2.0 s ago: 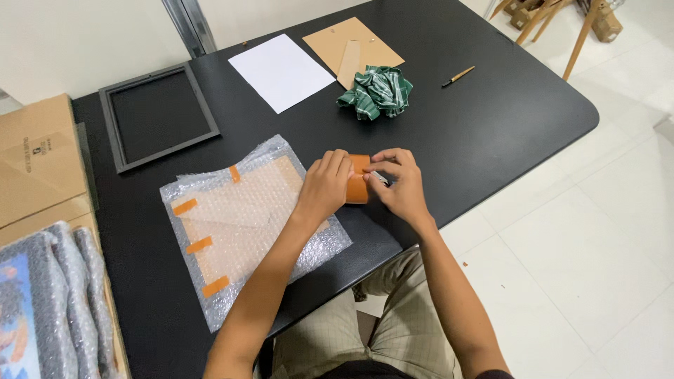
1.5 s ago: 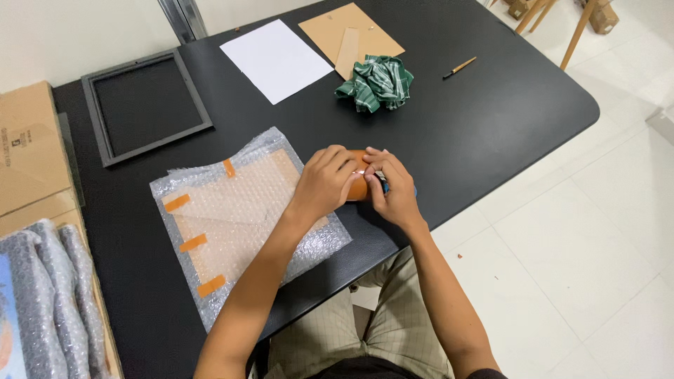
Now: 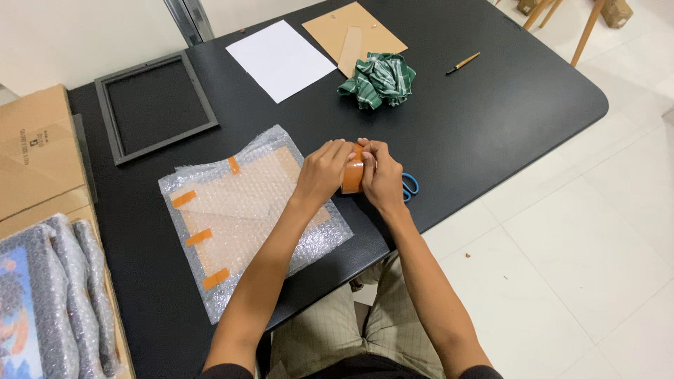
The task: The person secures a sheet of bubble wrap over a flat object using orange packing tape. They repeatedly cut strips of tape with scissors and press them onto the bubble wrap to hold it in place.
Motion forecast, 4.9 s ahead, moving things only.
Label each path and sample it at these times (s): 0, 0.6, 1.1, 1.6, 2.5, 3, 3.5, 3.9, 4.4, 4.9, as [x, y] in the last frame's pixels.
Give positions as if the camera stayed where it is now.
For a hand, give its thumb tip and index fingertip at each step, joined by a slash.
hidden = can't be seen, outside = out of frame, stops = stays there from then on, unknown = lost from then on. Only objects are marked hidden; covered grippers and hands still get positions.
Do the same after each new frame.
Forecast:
orange packing tape roll: [353, 168] [363, 173] [362, 179] [363, 182] [363, 183] [361, 182] [348, 172] [342, 145] [351, 137] [351, 137]
blue-handled scissors: [408, 184] [402, 180] [414, 176] [397, 174] [399, 172] [406, 172] stops
orange tape strip: hidden hidden hidden hidden hidden [362, 150] [335, 135] [278, 143] [282, 146] [267, 116]
left hand: [355, 152]/[350, 151] [364, 178]/[360, 153] [360, 190]/[359, 164] [360, 191]/[359, 165] [362, 196]/[359, 167] [360, 192]/[356, 152] [344, 177]/[330, 140] [268, 168]/[282, 145] [256, 164]/[281, 147] [271, 130]/[268, 128]
right hand: [365, 151]/[365, 153] [410, 192]/[419, 186] [426, 186]/[417, 165] [408, 186]/[398, 165] [413, 180]/[404, 168] [414, 181]/[417, 170] [348, 190]/[354, 166] [325, 169]/[326, 149] [285, 142]/[284, 149] [280, 116]/[281, 100]

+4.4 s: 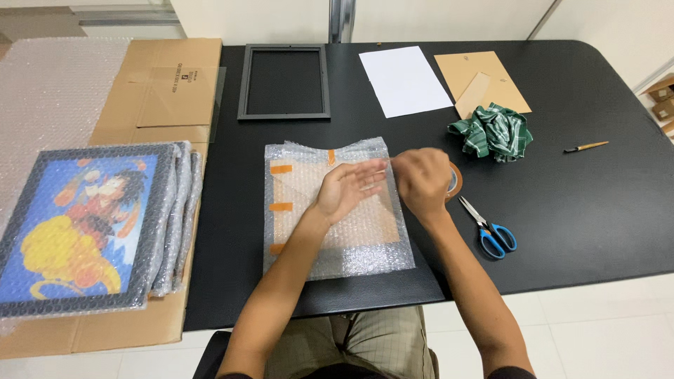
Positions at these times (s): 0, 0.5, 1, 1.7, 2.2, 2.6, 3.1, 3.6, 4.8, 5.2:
orange packing tape roll: [449, 181] [449, 181] [449, 181] [449, 181] [449, 181] [449, 181] [449, 181] [436, 182] [441, 199] [439, 197]
orange tape strip: [391, 160] [379, 128] [388, 120] [386, 132] [385, 140] [385, 146] [385, 153] stops
left hand: [356, 165]/[382, 159] [371, 139]/[368, 137] [373, 146]/[380, 142] [377, 160]/[375, 154] [382, 164]/[377, 151] [370, 158]/[380, 147] [369, 159]/[381, 148] [416, 190]/[435, 159] [446, 185]/[444, 185] [444, 189]/[439, 186]
right hand: [396, 158]/[391, 163] [390, 131]/[395, 117] [401, 123]/[401, 106] [394, 134]/[392, 127] [390, 142]/[385, 144] [392, 149]/[385, 152] [389, 177]/[387, 170] [434, 199]/[448, 187] [454, 193]/[452, 194] [451, 195]/[448, 198]

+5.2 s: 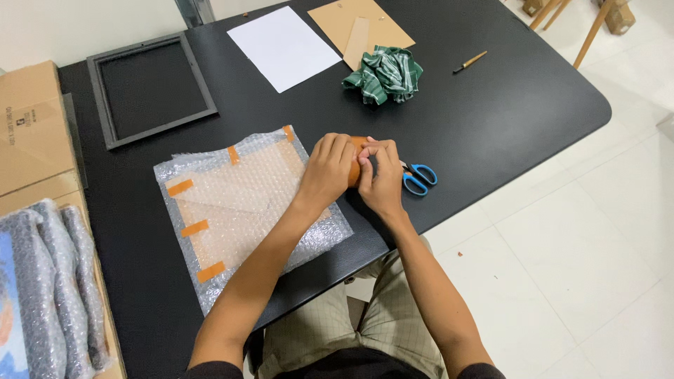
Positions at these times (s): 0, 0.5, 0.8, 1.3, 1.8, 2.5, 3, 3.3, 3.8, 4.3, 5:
blue-handled scissors: [415, 176] [415, 176] [415, 176] [408, 178] [406, 165] [389, 161] [393, 162] [391, 167] [401, 171] stops
left hand: [354, 152]/[350, 151] [357, 151]/[348, 151] [358, 154]/[360, 146] [359, 165]/[360, 150] [360, 175]/[360, 157] [360, 176]/[359, 159] [360, 179]/[358, 161] [361, 179]/[361, 160] [360, 182]/[362, 160] [360, 182]/[362, 162] [361, 179]/[356, 147]
right hand: [363, 155]/[361, 160] [362, 153]/[363, 156] [364, 150]/[364, 152] [416, 193]/[424, 179] [418, 180]/[412, 156] [401, 174]/[392, 148] [407, 171]/[398, 155] [402, 185]/[396, 158] [412, 186]/[407, 163] [414, 184]/[405, 167] [408, 188]/[410, 178]

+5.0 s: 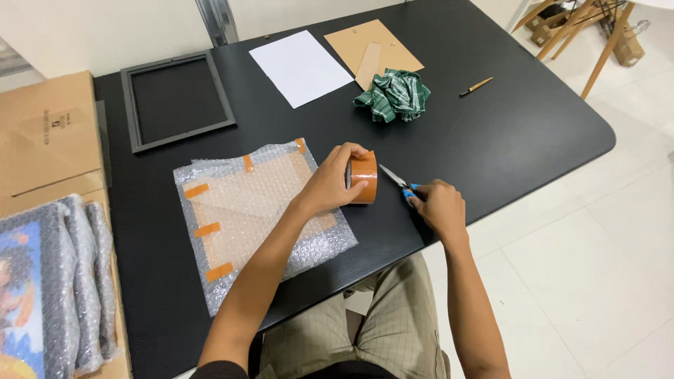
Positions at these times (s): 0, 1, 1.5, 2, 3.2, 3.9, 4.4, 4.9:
orange packing tape roll: [362, 179] [351, 167] stops
orange tape strip: [363, 155] [290, 173] [249, 149] [182, 174] [179, 178] [188, 191] [192, 185] [192, 185]
left hand: [366, 188]/[362, 157] [255, 192]/[290, 167] [211, 185]/[207, 177] [188, 185]/[183, 166] [172, 190]/[176, 187] [174, 196]/[185, 185] [192, 185]/[194, 177] [169, 190]/[184, 182]
right hand: [411, 200]/[414, 191] [296, 182]/[298, 181] [254, 140]/[255, 139] [184, 168]/[178, 162] [181, 170]/[182, 173] [194, 195]/[193, 191] [216, 187]/[210, 178] [345, 184]/[344, 173]

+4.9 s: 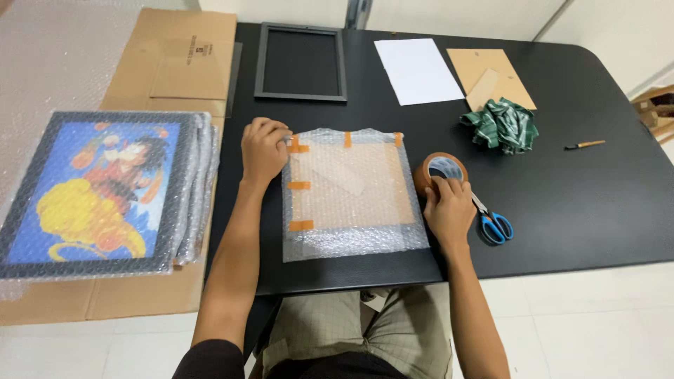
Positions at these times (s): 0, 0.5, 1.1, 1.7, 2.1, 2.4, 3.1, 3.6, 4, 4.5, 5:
orange packing tape roll: [442, 175] [442, 188] [444, 185] [445, 188] [451, 189] [452, 185] [451, 190] [454, 188] [454, 188] [454, 193] [448, 191]
left hand: [276, 139]/[290, 136] [447, 207]/[457, 170] [459, 196]/[456, 191] [457, 189]/[452, 188] [456, 188]/[471, 173] [451, 192]/[468, 172] [453, 192]/[458, 184] [458, 188]/[458, 185] [463, 189]/[459, 185] [467, 186]/[461, 183] [461, 187]/[460, 185]
right hand: [429, 190]/[433, 180] [441, 207]/[447, 201] [441, 206]/[446, 201] [443, 207]/[450, 201] [462, 197]/[467, 178] [460, 193]/[459, 186] [466, 190]/[469, 182] [466, 191]/[466, 189] [464, 190]/[467, 197] [463, 194]/[465, 192] [467, 187]/[464, 188]

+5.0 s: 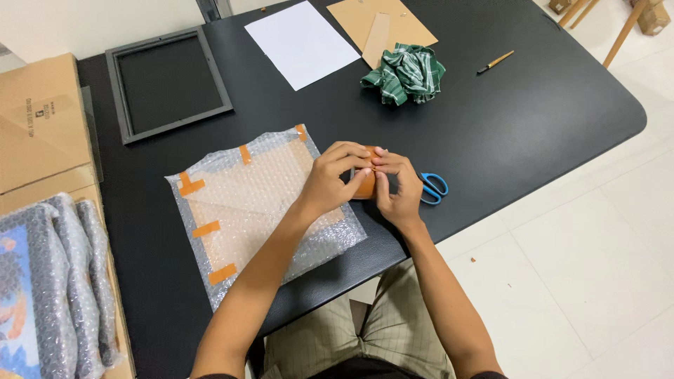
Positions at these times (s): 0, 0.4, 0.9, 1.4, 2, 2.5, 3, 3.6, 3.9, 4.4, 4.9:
orange packing tape roll: [364, 174] [368, 174] [374, 177] [379, 179] [379, 186] [379, 186] [378, 188] [379, 189] [376, 189] [359, 185] [344, 165]
blue-handled scissors: [430, 186] [430, 186] [430, 186] [430, 186] [423, 185] [453, 182] [420, 181] [419, 178] [437, 175] [395, 188] [417, 196]
orange tape strip: hidden hidden hidden hidden hidden hidden hidden hidden [384, 156] [338, 146] [300, 162]
left hand: [371, 169]/[370, 167] [373, 166]/[366, 163] [378, 164]/[368, 160] [377, 166]/[373, 164] [381, 186]/[378, 165] [380, 198]/[379, 166] [380, 200]/[381, 167] [379, 201]/[380, 169] [377, 206]/[380, 156] [362, 200]/[336, 151] [321, 199]/[297, 166]
right hand: [376, 168]/[374, 169] [381, 166]/[378, 167] [385, 168]/[385, 157] [384, 191]/[380, 174] [423, 199]/[430, 183] [463, 195]/[457, 178] [434, 190]/[424, 167] [431, 187]/[419, 174] [449, 188]/[445, 170] [398, 189]/[398, 182] [345, 185]/[345, 175]

